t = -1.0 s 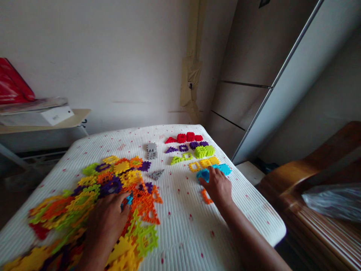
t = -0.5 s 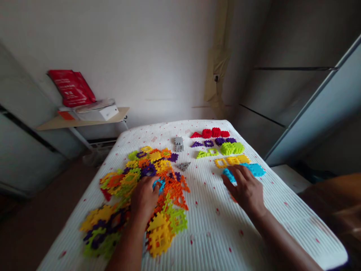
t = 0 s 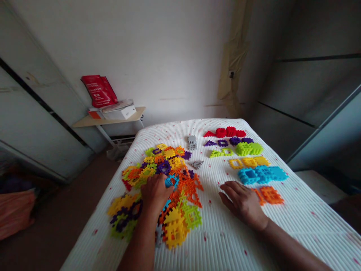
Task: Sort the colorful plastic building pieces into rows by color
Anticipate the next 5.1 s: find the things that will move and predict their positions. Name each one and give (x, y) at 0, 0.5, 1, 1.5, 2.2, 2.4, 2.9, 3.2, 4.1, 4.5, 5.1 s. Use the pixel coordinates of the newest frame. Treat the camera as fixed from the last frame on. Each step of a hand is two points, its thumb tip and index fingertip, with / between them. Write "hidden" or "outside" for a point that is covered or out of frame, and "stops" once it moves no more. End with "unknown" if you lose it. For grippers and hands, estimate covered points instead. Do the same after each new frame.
blue solid toothed piece: hidden (164, 170) (185, 178) (189, 182) (266, 163) (284, 168) (278, 170) stops
blue four-pane window piece: hidden (161, 204) (161, 204) (161, 204) (161, 204) (161, 204) (161, 204) (161, 204) (161, 204) (161, 204) (163, 196)
left hand: (171, 185)/(167, 180) (166, 173)/(162, 162) (182, 182)/(181, 176) (187, 180)/(182, 177) (189, 181)/(184, 176) (188, 180)/(184, 177) (188, 179)/(184, 177) (189, 180)/(184, 178) (156, 180)/(159, 178) (161, 197)/(162, 194) (161, 194)/(159, 194)
right hand: (224, 193)/(221, 190) (222, 195)/(219, 193) (214, 193)/(210, 187) (189, 198)/(192, 177) (271, 172)/(262, 156) (295, 173)/(279, 160) (289, 177)/(271, 163) (285, 176)/(269, 166) (267, 175)/(260, 167) (220, 203)/(212, 204) unknown

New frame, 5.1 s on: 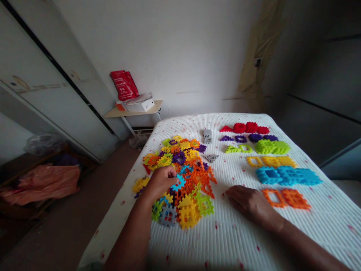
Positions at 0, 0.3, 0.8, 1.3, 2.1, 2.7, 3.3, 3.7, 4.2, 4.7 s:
blue four-pane window piece: (179, 182) (198, 170) (214, 175) (225, 176) (294, 171) (292, 171) stops
left hand: (177, 180)/(176, 180) (195, 169)/(191, 169) (211, 174)/(206, 174) (210, 172)/(208, 170) (206, 172)/(203, 170) (207, 173)/(203, 170) (186, 167)/(186, 165) (181, 181)/(185, 181) (157, 198)/(160, 196) (158, 204)/(167, 202)

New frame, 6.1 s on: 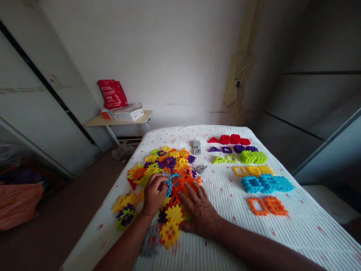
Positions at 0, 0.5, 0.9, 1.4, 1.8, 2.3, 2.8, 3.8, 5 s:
blue open frame piece: (169, 186) (169, 181) (183, 171) (201, 181) (204, 185) (205, 188) (204, 188) (255, 181) (252, 182)
left hand: (163, 183)/(168, 182) (166, 177)/(169, 175) (181, 172)/(178, 173) (198, 179)/(195, 181) (198, 185)/(199, 179) (200, 188)/(200, 181) (203, 190)/(200, 185) (205, 190)/(203, 186) (193, 192)/(194, 184)
right hand: (181, 229)/(179, 194) (184, 211)/(182, 187) (197, 184)/(194, 173) (204, 188)/(202, 175) (211, 187)/(206, 193) (213, 183)/(208, 190) (204, 198)/(203, 182) (265, 188)/(248, 171) (204, 178)/(200, 168)

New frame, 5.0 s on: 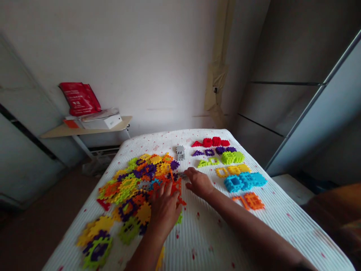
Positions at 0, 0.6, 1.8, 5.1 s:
gray triangle piece: (183, 175) (181, 175) (180, 165) (181, 163)
left hand: (178, 202)/(179, 193) (177, 175)/(179, 171) (168, 186)/(169, 182) (129, 200)/(131, 196)
right hand: (189, 185)/(185, 175) (182, 178)/(184, 176) (179, 171)/(180, 162) unknown

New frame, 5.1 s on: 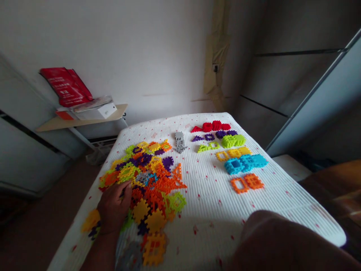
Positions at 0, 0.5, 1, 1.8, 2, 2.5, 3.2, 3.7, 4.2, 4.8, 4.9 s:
yellow open frame piece: hidden hidden hidden hidden hidden (129, 174) (138, 176) (171, 179) (173, 183) (157, 177) (157, 177)
lime green solid toothed piece: hidden hidden hidden hidden hidden hidden hidden (172, 175) (170, 176) (173, 185) (172, 188)
left hand: (130, 187)/(132, 182) (130, 187)/(132, 183) (131, 187)/(133, 183) (121, 187)/(126, 184) (116, 187)/(120, 183) (124, 180)/(129, 173) (139, 180)/(140, 176) (168, 190)/(169, 187) (172, 191)/(172, 188) (154, 179)/(152, 170) (153, 179)/(152, 170)

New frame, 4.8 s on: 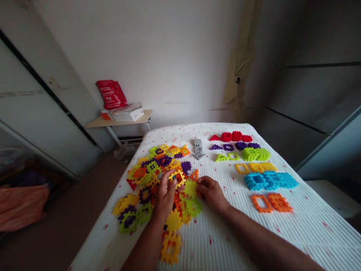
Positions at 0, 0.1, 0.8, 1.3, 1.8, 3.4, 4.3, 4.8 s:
yellow open frame piece: (178, 178) (177, 178) (190, 186) (234, 157) (242, 163) (241, 165) (242, 168) (242, 168)
left hand: (175, 179)/(174, 171) (175, 179)/(173, 171) (183, 184)/(181, 171) (181, 185)/(176, 171) (182, 184)/(178, 172) (167, 179)/(168, 174) (147, 183)/(151, 178) (150, 185)/(155, 180)
right hand: (196, 186)/(198, 185) (195, 189)/(197, 189) (189, 193)/(185, 181) (234, 167)/(225, 153) (248, 170)/(236, 157) (247, 168)/(236, 160) (200, 193)/(200, 197) (200, 192)/(199, 196)

